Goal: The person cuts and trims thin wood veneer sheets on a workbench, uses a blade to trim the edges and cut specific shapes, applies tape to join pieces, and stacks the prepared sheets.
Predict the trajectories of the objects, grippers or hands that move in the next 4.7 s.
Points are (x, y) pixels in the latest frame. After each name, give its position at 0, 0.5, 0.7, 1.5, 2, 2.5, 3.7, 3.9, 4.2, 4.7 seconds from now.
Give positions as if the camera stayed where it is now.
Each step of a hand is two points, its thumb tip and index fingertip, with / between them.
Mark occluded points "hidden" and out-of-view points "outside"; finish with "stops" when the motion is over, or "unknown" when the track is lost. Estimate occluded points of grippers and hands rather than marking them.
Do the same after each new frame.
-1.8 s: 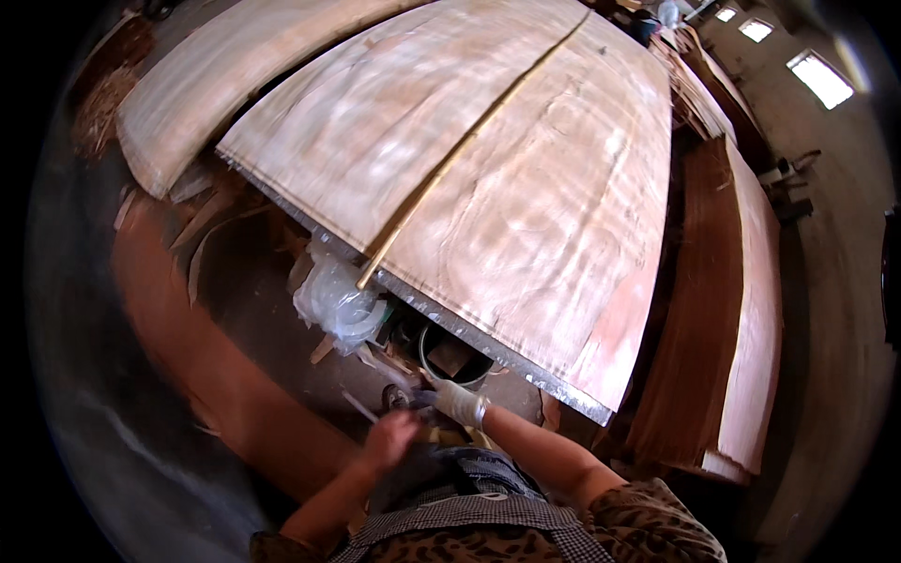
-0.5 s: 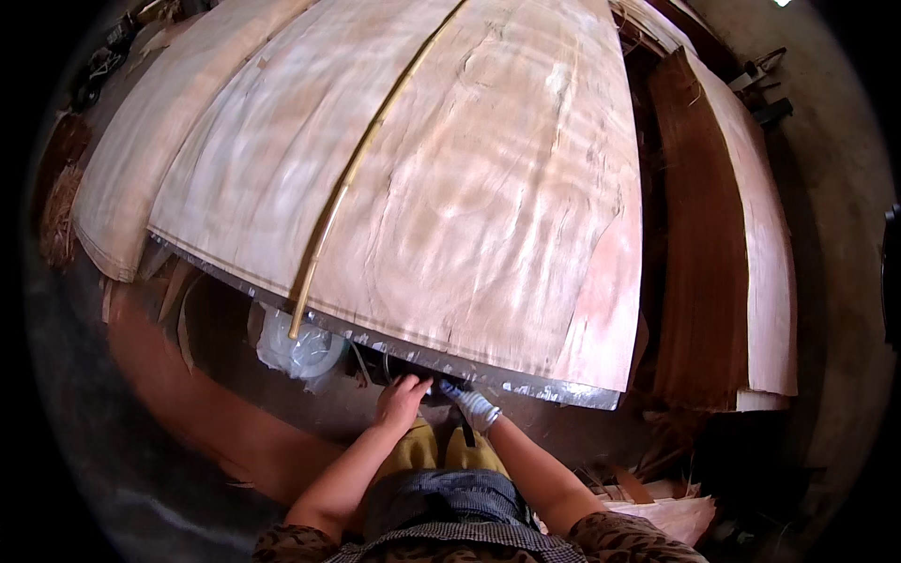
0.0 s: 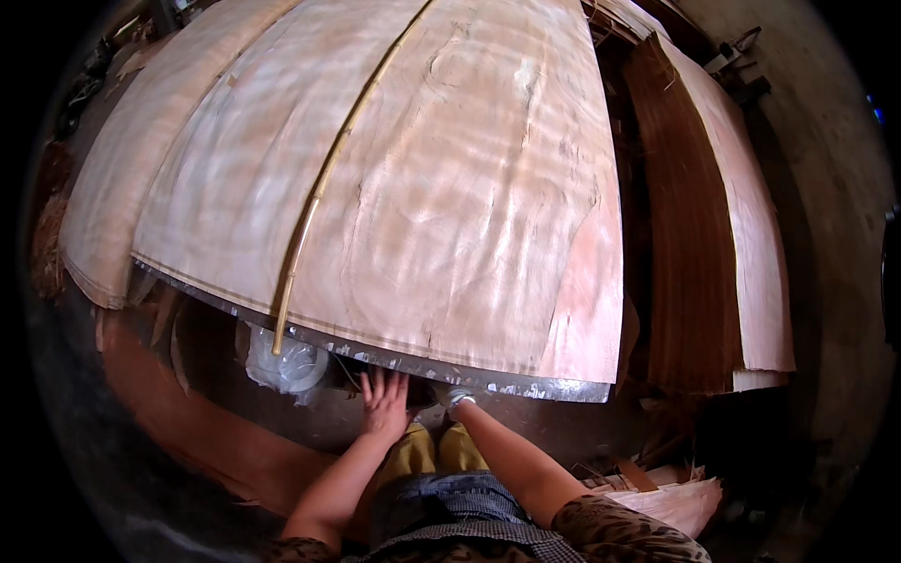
small black-handled knife: (551, 466) (624, 485) (580, 471) (669, 293) (559, 253) (636, 239) (637, 237) (570, 333) (549, 333) (598, 356)
long white tape strip: hidden (606, 453) (546, 434) (612, 318) (516, 268) (615, 301) (580, 341) (574, 348) (541, 358) (549, 372)
left hand: (412, 406)/(404, 376) (437, 417)/(426, 379) (536, 447)/(544, 413) (630, 353)/(629, 338) (549, 285)/(541, 258) (572, 251)/(569, 228) (588, 275)/(578, 254) (531, 365)/(514, 349) (524, 367)/(520, 347) (592, 378)/(591, 358)
right hand: (423, 395)/(432, 391) (618, 455)/(618, 452) (575, 444)/(572, 443) (664, 295)/(662, 297) (553, 265)/(544, 260) (634, 228)/(632, 231) (627, 265)/(626, 265) (576, 342)/(558, 335) (545, 351)/(545, 345) (593, 364)/(593, 356)

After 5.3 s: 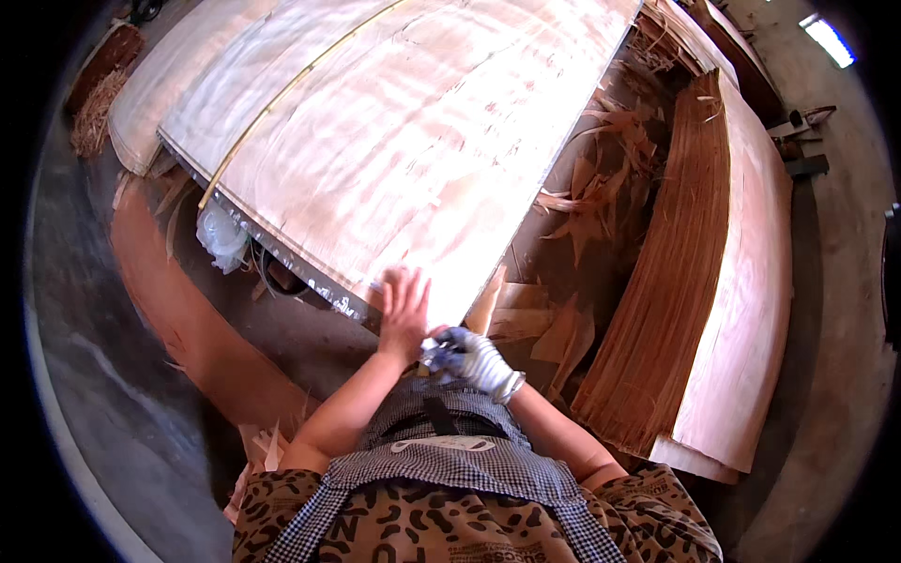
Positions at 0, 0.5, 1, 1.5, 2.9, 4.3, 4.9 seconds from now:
small black-handled knife: (442, 352) (457, 338) (448, 298) (533, 361) (550, 294) hidden (630, 329)
long white tape strip: (428, 348) hidden hidden hidden (408, 312) stops
short white tape strip: hidden (344, 359) (295, 348) (286, 343) (435, 514) (488, 523) (427, 543)
tapered veneer offcut: hidden hidden (408, 268) (514, 290) (478, 324) stops
large jagged reddish veneer piece: hidden hidden hidden hidden outside (431, 492) (406, 501)
left hand: (447, 319)/(426, 274) (438, 304)/(436, 281) (387, 260)/(406, 267) (397, 264)/(405, 263) (374, 475)/(360, 469) (474, 458)/(475, 460) (387, 507)/(380, 504)
right hand: (441, 356)/(436, 345) (446, 333)/(445, 330) (431, 261)/(437, 267) (528, 328)/(529, 334) (545, 302)/(537, 296) (506, 377)/(505, 381) (606, 318)/(600, 313)

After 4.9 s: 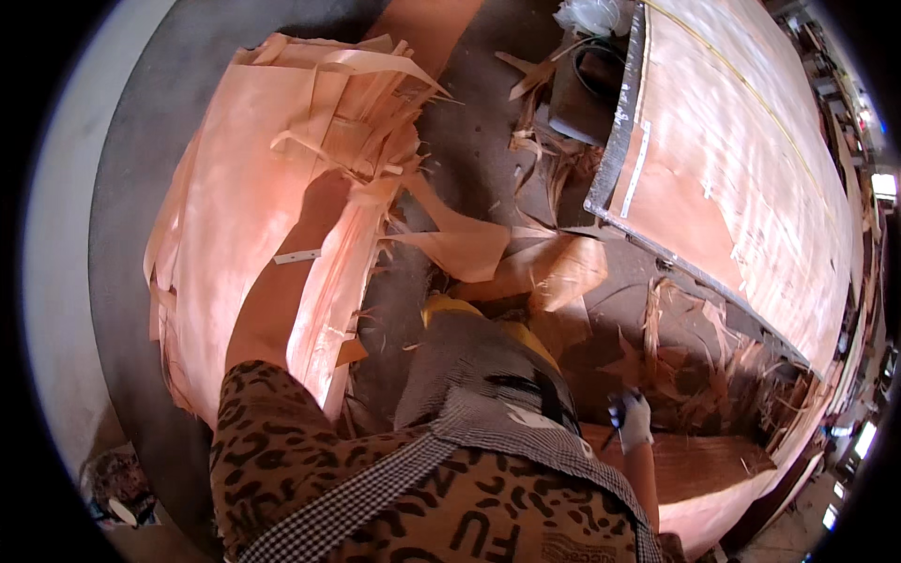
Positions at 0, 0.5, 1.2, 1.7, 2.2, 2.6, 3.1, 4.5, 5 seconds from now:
small black-handled knife: (615, 419) (574, 234) hidden hidden (778, 315) (780, 253) (750, 196) (773, 239) (804, 233)
short white tape strip: (297, 256) (122, 243) hidden (864, 163) (785, 60) (750, 163) (772, 273) (717, 238) (717, 238)
large jagged reddish veneer piece: (408, 197) (671, 82) (797, 365) (823, 359) (826, 274) (783, 250) (764, 218) (724, 188) (715, 194)
left hand: (345, 196)/(348, 186) outside unknown
right hand: (623, 389)/(621, 384) (559, 231)/(565, 209) (634, 351)/(631, 322) (673, 403)/(680, 385) (775, 315)/(774, 316) (777, 253)/(776, 251) (752, 201)/(751, 196) (770, 238)/(771, 236) (802, 234)/(803, 233)

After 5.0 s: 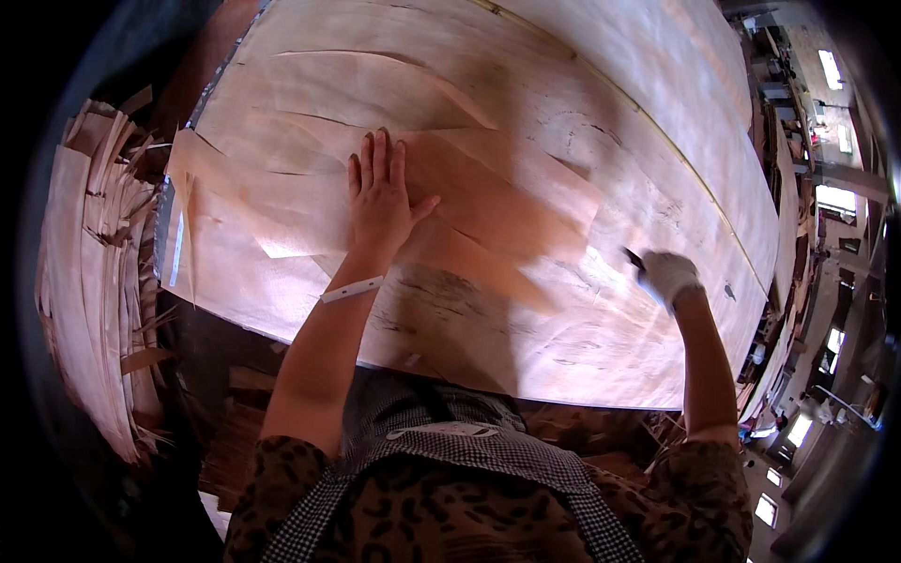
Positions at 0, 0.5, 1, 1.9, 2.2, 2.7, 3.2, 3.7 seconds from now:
small black-handled knife: (636, 262) (423, 175) (543, 283) (506, 222) (512, 220) (455, 271) (505, 301) (537, 267)
short white tape strip: (344, 289) (347, 289) (339, 283) (331, 312) (201, 388) (348, 291) hidden hidden
large jagged reddish veneer piece: (401, 197) (401, 197) (401, 197) (394, 266) (398, 338) stops
right hand: (628, 264)/(637, 260) (442, 183)/(446, 178) (551, 287)/(555, 282) (502, 222)/(503, 216) (506, 219)/(508, 216) (421, 289)/(413, 276) (487, 299)/(484, 301) (521, 260)/(518, 265)

